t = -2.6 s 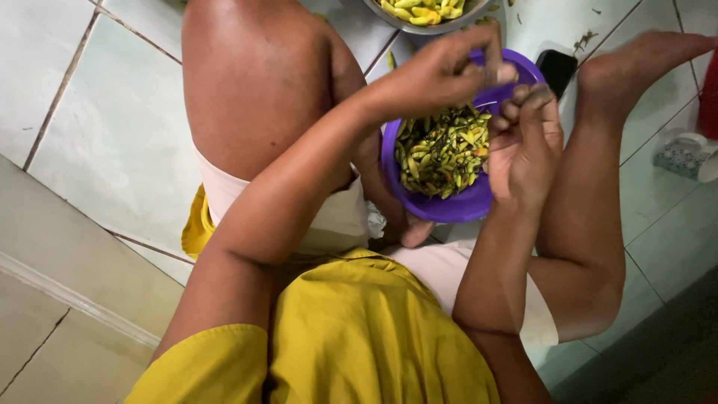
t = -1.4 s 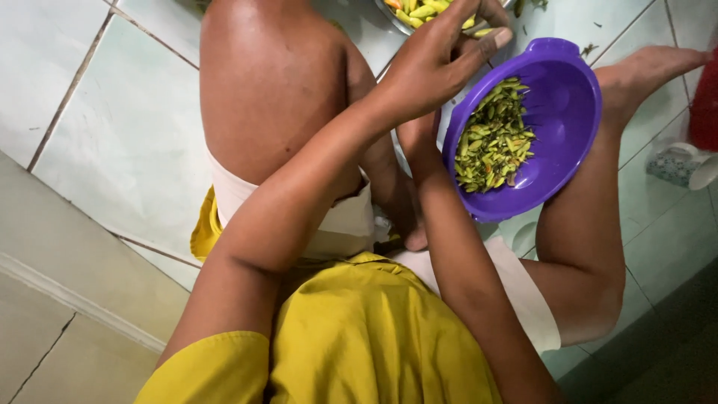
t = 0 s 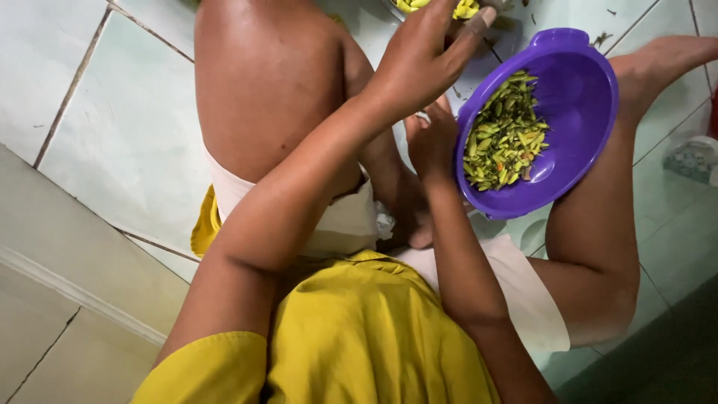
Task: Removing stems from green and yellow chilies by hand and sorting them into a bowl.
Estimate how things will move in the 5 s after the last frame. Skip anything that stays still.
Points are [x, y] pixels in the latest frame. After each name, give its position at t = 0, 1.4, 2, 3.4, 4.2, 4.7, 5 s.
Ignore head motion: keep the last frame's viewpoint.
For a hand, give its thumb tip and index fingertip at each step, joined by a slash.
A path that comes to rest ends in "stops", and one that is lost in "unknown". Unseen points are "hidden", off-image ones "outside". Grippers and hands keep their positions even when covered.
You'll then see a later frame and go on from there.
left hand: [486, 24]/[476, 0] [455, 19]/[464, 5] [471, 9]/outside [477, 31]/[489, 20] [482, 57]/[494, 46] [479, 65]/[494, 52] [477, 47]/[495, 23]
right hand: [407, 115]/[407, 94] [422, 74]/[423, 77] [392, 54]/[387, 32] [468, 125]/[484, 99] [452, 124]/[463, 102] [464, 117]/[470, 110] [519, 109]/[523, 92]

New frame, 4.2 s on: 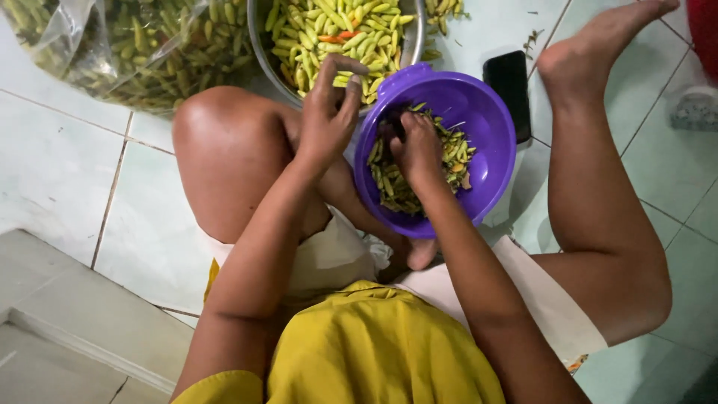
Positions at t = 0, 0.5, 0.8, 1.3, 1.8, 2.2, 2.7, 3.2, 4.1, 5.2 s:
yellow-green chili: hidden hidden hidden hidden hidden hidden hidden hidden [444, 158] [438, 142]
left hand: [358, 82]/[361, 71] [360, 88]/[365, 75] [350, 76]/[349, 55] [363, 81]/[367, 69] [367, 87]/[374, 68] [365, 84]/[371, 72] [357, 77]/[357, 61] [357, 75]/[357, 56] [388, 107]/[401, 95] [423, 139]/[430, 113]
right hand: [398, 143]/[400, 122] [390, 132]/[402, 126] [407, 108]/[406, 95] [415, 149]/[414, 136] [397, 122]/[397, 115] [438, 155]/[431, 134] [414, 130]/[409, 112] [404, 161]/[404, 147] [455, 156]/[450, 139] [446, 147]/[453, 136]

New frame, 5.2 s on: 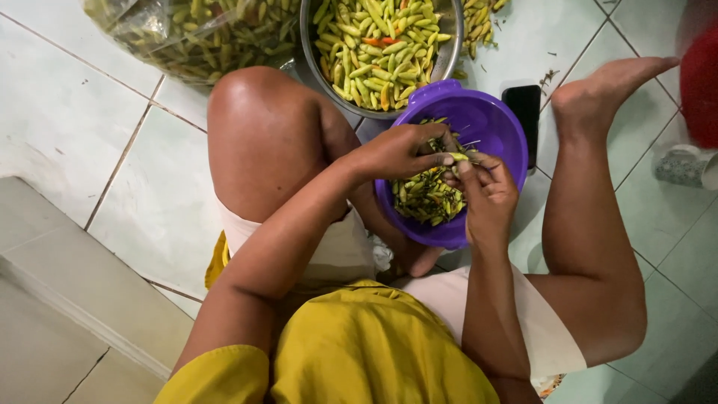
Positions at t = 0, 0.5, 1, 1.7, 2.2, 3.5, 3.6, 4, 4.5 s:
yellow-green chili: [458, 157] [452, 156] [434, 115] hidden hidden hidden hidden hidden hidden
light green chili: hidden hidden hidden [448, 149] [444, 150] [431, 130] [430, 132] [434, 147] hidden
left hand: [446, 152]/[454, 129] [440, 148]/[445, 119] [421, 119]/[424, 110] [392, 89]/[386, 41] [439, 153]/[446, 127] [432, 140]/[446, 106] [431, 141]/[444, 103] [435, 158]/[448, 133] [437, 181]/[431, 173]
right hand: [464, 163]/[471, 154] [466, 160]/[466, 156] [428, 166]/[425, 156] [452, 166]/[453, 148] [454, 158]/[454, 154] [485, 168]/[495, 163] [476, 155]/[478, 154] [457, 148]/[463, 136] [418, 67]/[422, 67]

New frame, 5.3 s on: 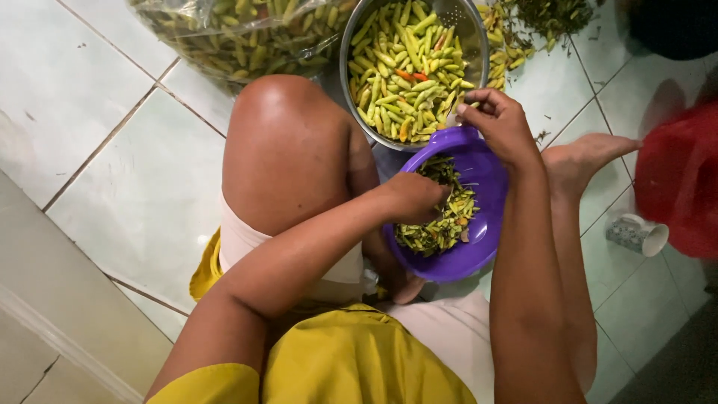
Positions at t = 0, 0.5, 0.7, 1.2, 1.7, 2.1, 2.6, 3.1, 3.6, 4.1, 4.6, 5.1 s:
plump yellow-green chili: [472, 105] [499, 95] [490, 93] [489, 90] [507, 91] hidden hidden hidden hidden hidden hidden hidden
left hand: [437, 213]/[434, 205] [435, 214]/[434, 200] [435, 214]/[437, 196] [431, 215]/[432, 200] [430, 213]/[431, 203] [430, 216]/[432, 201] [428, 209]/[428, 201] [433, 210]/[433, 191] [427, 208]/[428, 197] [423, 206]/[420, 205] [426, 209]/[430, 199] [435, 213]/[435, 196]
right hand: [458, 108]/[464, 95] [513, 100]/[506, 92] [506, 99]/[496, 89] [504, 96]/[493, 75] [513, 95]/[516, 84] [509, 87]/[516, 74] [409, 110]/[405, 98] [409, 117]/[422, 101] [467, 107]/[478, 82] [397, 25]/[401, 20] [478, 36]/[482, 27] [545, 105]/[547, 95]

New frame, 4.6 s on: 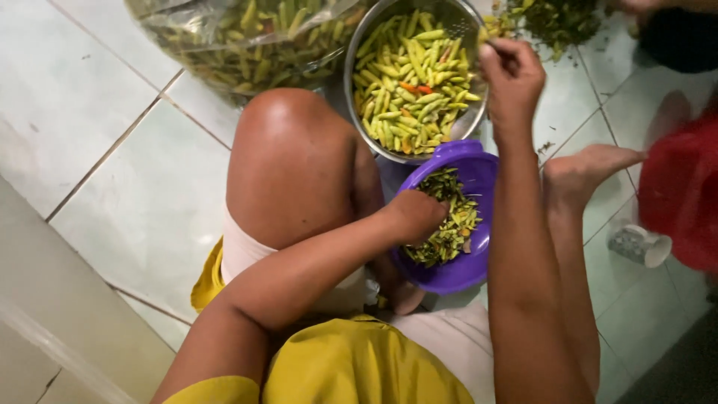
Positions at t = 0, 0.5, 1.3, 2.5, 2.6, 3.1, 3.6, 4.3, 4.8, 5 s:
pale yellow chili: hidden hidden hidden hidden hidden hidden [474, 222] [469, 202] [485, 214] [480, 211]
left hand: [429, 222]/[433, 212] [438, 227]/[438, 210] [439, 225]/[437, 209] [432, 224]/[437, 202] [428, 215]/[435, 193] [440, 151]/[440, 131] [464, 193]/[468, 176] [469, 206]/[471, 182] [478, 213]/[485, 194] [474, 210]/[481, 190]
right hand: [485, 53]/[490, 44] [551, 123]/[554, 112] [432, 234]/[438, 217] [467, 227]/[478, 213] [475, 234]/[486, 220] [486, 242]/[487, 228] [480, 236]/[484, 229] [477, 209]/[477, 208] [490, 216]/[483, 212] [489, 214]/[484, 211]

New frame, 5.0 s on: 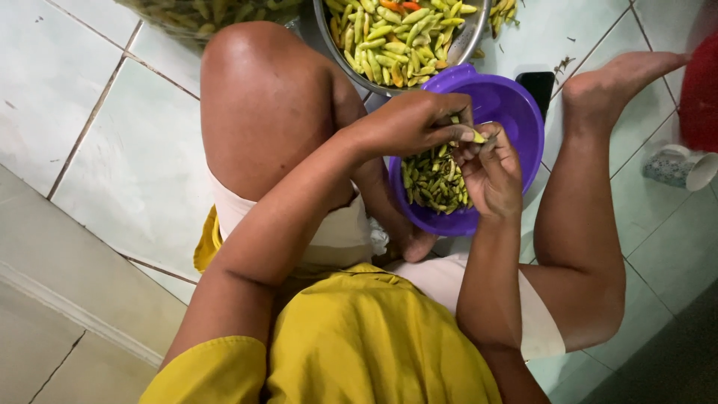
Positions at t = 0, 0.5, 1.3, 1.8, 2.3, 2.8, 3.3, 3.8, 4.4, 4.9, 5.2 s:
pale yellow chili: [477, 137] [471, 127] [466, 128] [477, 110] [487, 121] [455, 43] hidden hidden hidden hidden hidden
small green chili: hidden hidden [453, 157] [459, 124] hidden hidden hidden hidden hidden hidden hidden
long yellow-green chili: hidden hidden hidden hidden hidden hidden [453, 146] [474, 137] [462, 59] hidden hidden
small green chili: hidden hidden hidden hidden hidden hidden hidden hidden hidden [444, 154] [462, 139]
left hand: [468, 135]/[477, 112] [453, 123]/[465, 91] [455, 125]/[460, 92] [463, 117]/[462, 104] [473, 123]/[475, 115] [446, 56]/[442, 43] [423, 33]/outside [474, 144]/[471, 118] [447, 77]/[458, 59] [430, 44]/[435, 19] [465, 133]/[455, 123]
right hand: [492, 140]/[487, 138] [461, 131]/[470, 118] [462, 168]/[469, 158] [464, 136]/[472, 131] [477, 143]/[473, 125] [417, 189]/[415, 176] [462, 166]/[469, 146] [492, 143]/[492, 139] [464, 159]/[483, 130] [444, 167]/[448, 157] [468, 152]/[471, 136]

